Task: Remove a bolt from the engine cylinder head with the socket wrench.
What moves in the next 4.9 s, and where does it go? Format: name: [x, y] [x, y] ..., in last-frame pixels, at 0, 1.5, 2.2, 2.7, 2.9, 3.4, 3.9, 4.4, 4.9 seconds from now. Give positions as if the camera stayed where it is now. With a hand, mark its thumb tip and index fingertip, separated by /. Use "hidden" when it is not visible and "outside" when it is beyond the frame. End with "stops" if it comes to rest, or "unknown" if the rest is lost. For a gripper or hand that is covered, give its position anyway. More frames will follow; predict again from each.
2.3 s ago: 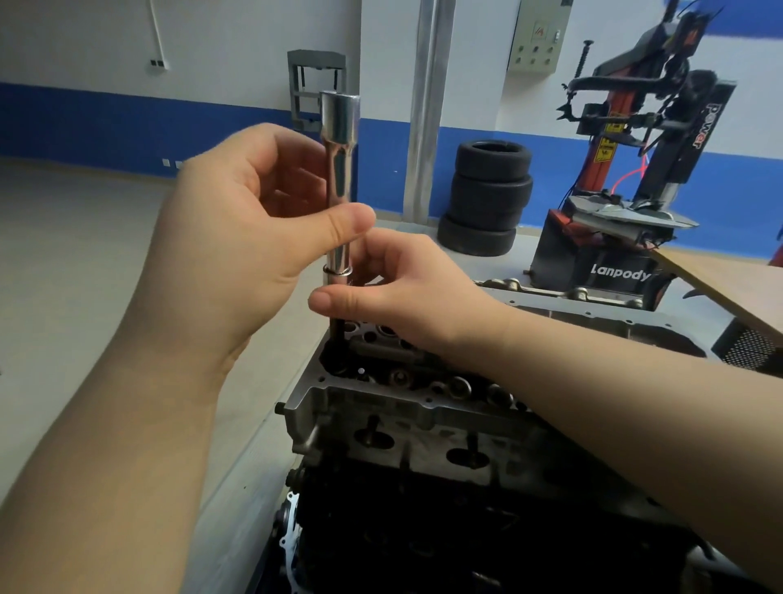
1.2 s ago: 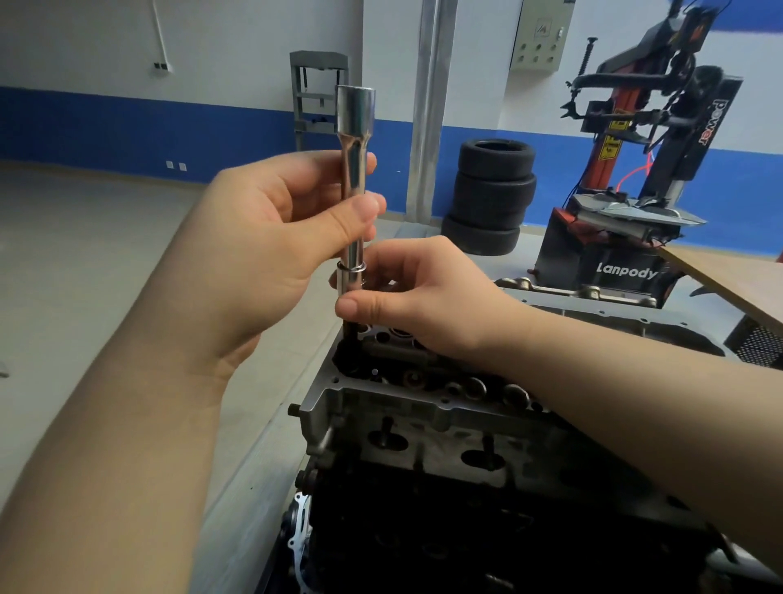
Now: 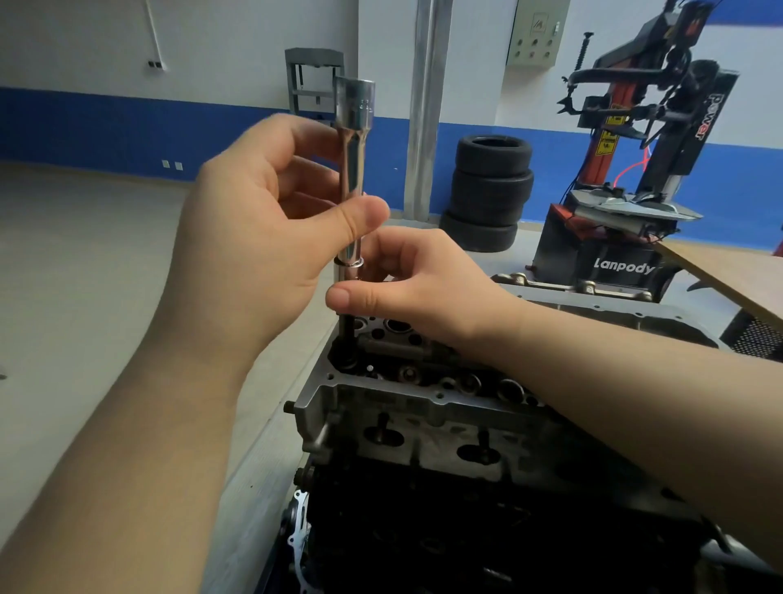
chrome socket extension bar with black bit: [351, 214] [345, 209] [345, 207] [348, 206] [347, 205] [348, 206] [331, 206] [351, 206] [349, 205]
left hand: [380, 193]/[352, 142] [377, 183]/[346, 143] [341, 206]/[349, 146] [348, 201]/[341, 143] [355, 184]/[338, 141] [347, 185]/[346, 151] [337, 181]/[346, 153] [347, 194]/[357, 147] [350, 174]/[358, 147]
right hand: [333, 297]/[351, 284] [337, 286]/[341, 277] [339, 284]/[333, 269] [332, 283]/[336, 268] [335, 283]/[343, 275] [338, 292]/[337, 283] [338, 303]/[335, 283] [341, 315]/[331, 281] [347, 248]/[351, 264]

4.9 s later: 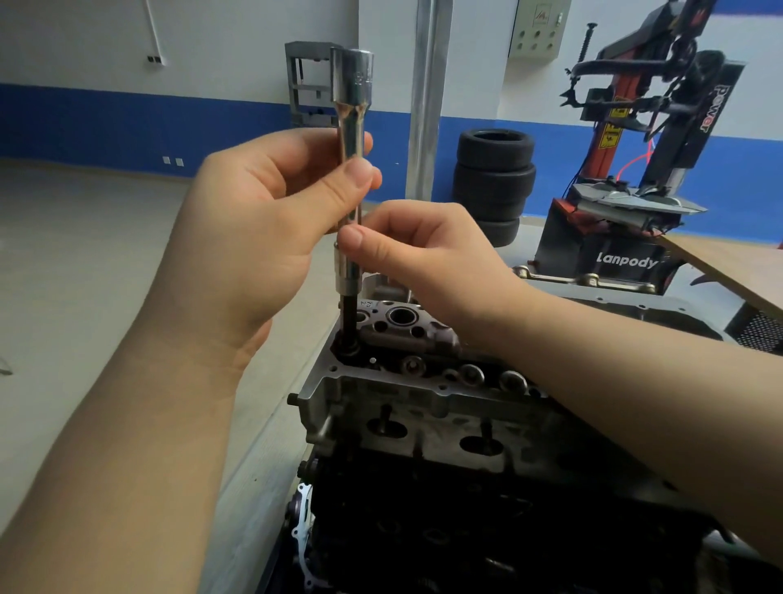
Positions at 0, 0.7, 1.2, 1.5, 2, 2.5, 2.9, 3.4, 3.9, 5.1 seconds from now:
left hand: [353, 164]/[360, 137] [334, 172]/[351, 139] [348, 180]/[357, 135] [364, 169]/[342, 131] [358, 164]/[352, 126] [356, 167]/[354, 123] [374, 167]/[356, 132] [362, 158]/[356, 135] [351, 149]/[358, 126] [377, 166]/[344, 123]
right hand: [350, 240]/[354, 255] [351, 249]/[334, 234] [337, 277]/[333, 231] [342, 268]/[339, 251] [342, 263]/[342, 231] [345, 273]/[334, 246] [338, 284]/[347, 276] [344, 257]/[346, 268] [349, 268]/[342, 258] [328, 278]/[349, 265]

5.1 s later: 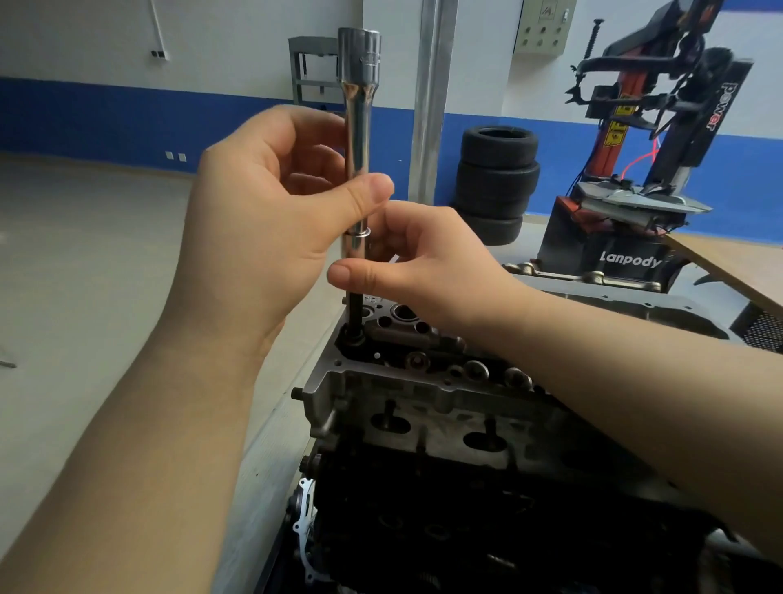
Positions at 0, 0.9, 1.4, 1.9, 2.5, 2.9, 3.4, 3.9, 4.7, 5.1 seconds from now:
chrome socket extension bar with black bit: [357, 181] [355, 181] [354, 182] [352, 182] [355, 182] [345, 180] [331, 169] [331, 162] [317, 119] [370, 127]
long dark cylinder head bolt: [355, 338] [355, 338] [354, 338] [353, 339] [354, 338] [353, 337] [353, 333] [351, 329] [349, 319] [380, 258]
left hand: [384, 160]/[351, 115] [369, 164]/[349, 115] [375, 156]/[347, 119] [366, 155]/[343, 99] [358, 155]/[350, 93] [363, 149]/[340, 104] [332, 129]/[320, 74] [324, 119]/[321, 71] [301, 86]/[350, 99] unknown
right hand: [333, 272]/[354, 260] [338, 264]/[354, 259] [336, 267]/[357, 264] [337, 271]/[350, 265] [349, 258]/[351, 264] [341, 273]/[353, 270] [347, 342]/[339, 312] [340, 339]/[348, 318] [343, 301]/[336, 275] [386, 214]/[385, 194]

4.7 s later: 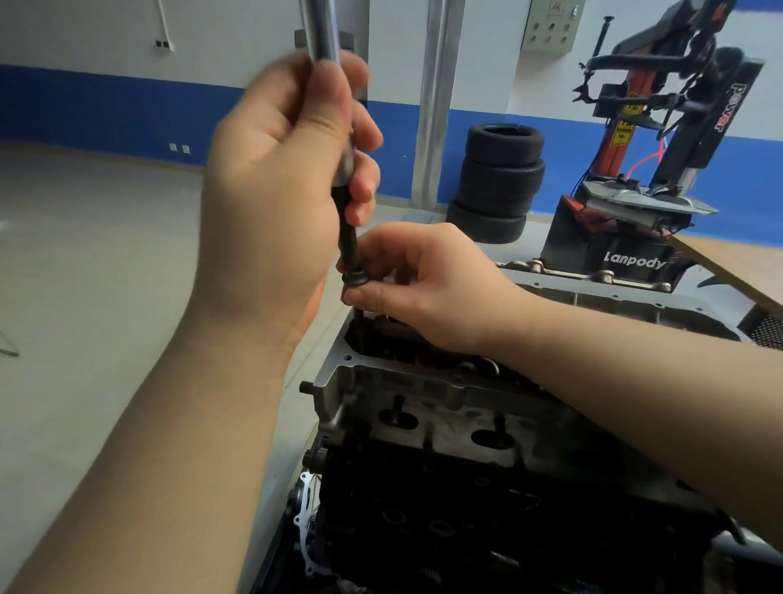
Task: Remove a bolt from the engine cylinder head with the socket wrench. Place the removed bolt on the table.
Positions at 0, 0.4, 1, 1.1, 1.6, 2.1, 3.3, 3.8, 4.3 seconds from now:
chrome socket extension bar with black bit: [335, 108] [390, 116] [497, 132] [623, 123] outside outside [679, 223] [774, 320] [682, 321]
long dark cylinder head bolt: [358, 312] [392, 252] hidden hidden hidden hidden hidden hidden hidden
right hand: [353, 294]/[347, 268] [398, 207]/[398, 187] outside outside unknown

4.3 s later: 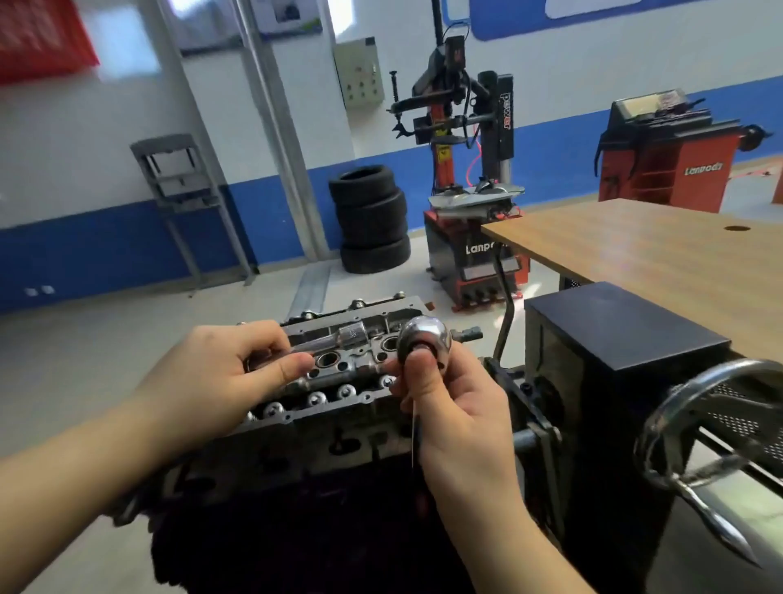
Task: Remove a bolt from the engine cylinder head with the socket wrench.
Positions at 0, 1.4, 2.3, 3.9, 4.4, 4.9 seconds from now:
chrome socket extension bar with black bit: [288, 353] [295, 374] [309, 371] [433, 223] [429, 213] [409, 227]
ratchet handle with dark red grip: [416, 435] [431, 490] [412, 502] [528, 205] [460, 130] [423, 139]
left hand: [304, 352]/[289, 363] [308, 373]/[319, 378] [314, 375]/[331, 353] [379, 370]/[393, 330] [414, 325]/[427, 324] [409, 328]/[419, 338]
right hand: [413, 351]/[396, 367] [421, 361]/[383, 345] [412, 365]/[374, 343] [453, 163]/[479, 178] [411, 80]/[432, 85] [394, 170]/[424, 171]

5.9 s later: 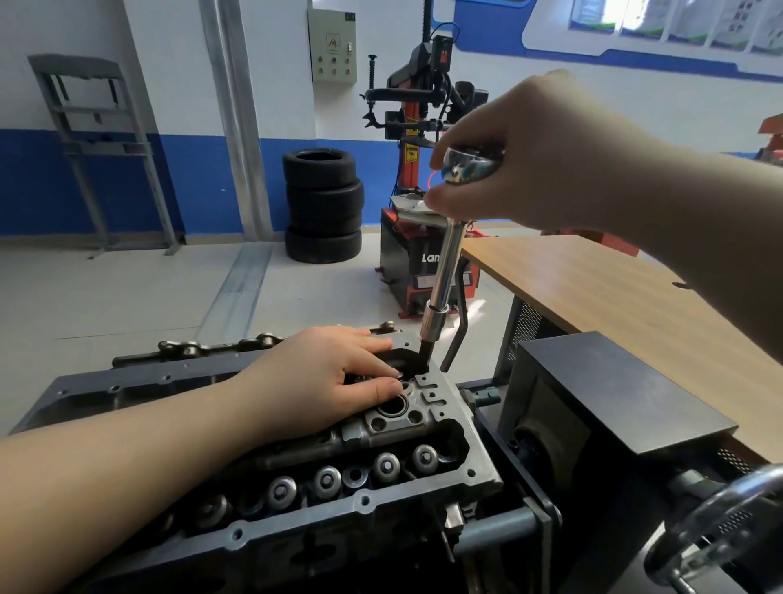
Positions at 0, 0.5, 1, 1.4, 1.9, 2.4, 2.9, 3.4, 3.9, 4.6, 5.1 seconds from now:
chrome socket extension bar with black bit: [444, 276] [436, 277] [430, 276] [423, 278] [423, 277] [422, 285] [431, 285] [424, 277] stops
ratchet handle with dark red grip: [487, 165] [475, 172] [462, 172] [450, 165] [437, 169] [446, 176] [438, 178] [632, 198] [534, 172] [442, 169] [561, 169]
left hand: [399, 383]/[408, 370] [398, 379]/[407, 367] [345, 332]/[345, 316] [344, 341]/[352, 330] [425, 337]/[446, 308] [430, 341]/[434, 327] [438, 334]/[442, 322] [439, 277]/[457, 282] [429, 310]/[443, 304] [421, 312]/[440, 306] [428, 309]/[450, 299]
right hand: [428, 183]/[443, 179] [419, 190]/[433, 183] [408, 197]/[420, 185] [398, 198]/[444, 196] [388, 206]/[426, 194] [398, 214]/[421, 204] [412, 195]/[447, 200] [404, 183]/[434, 182] [398, 191]/[414, 194] [384, 189]/[407, 201] [357, 172]/[418, 204]

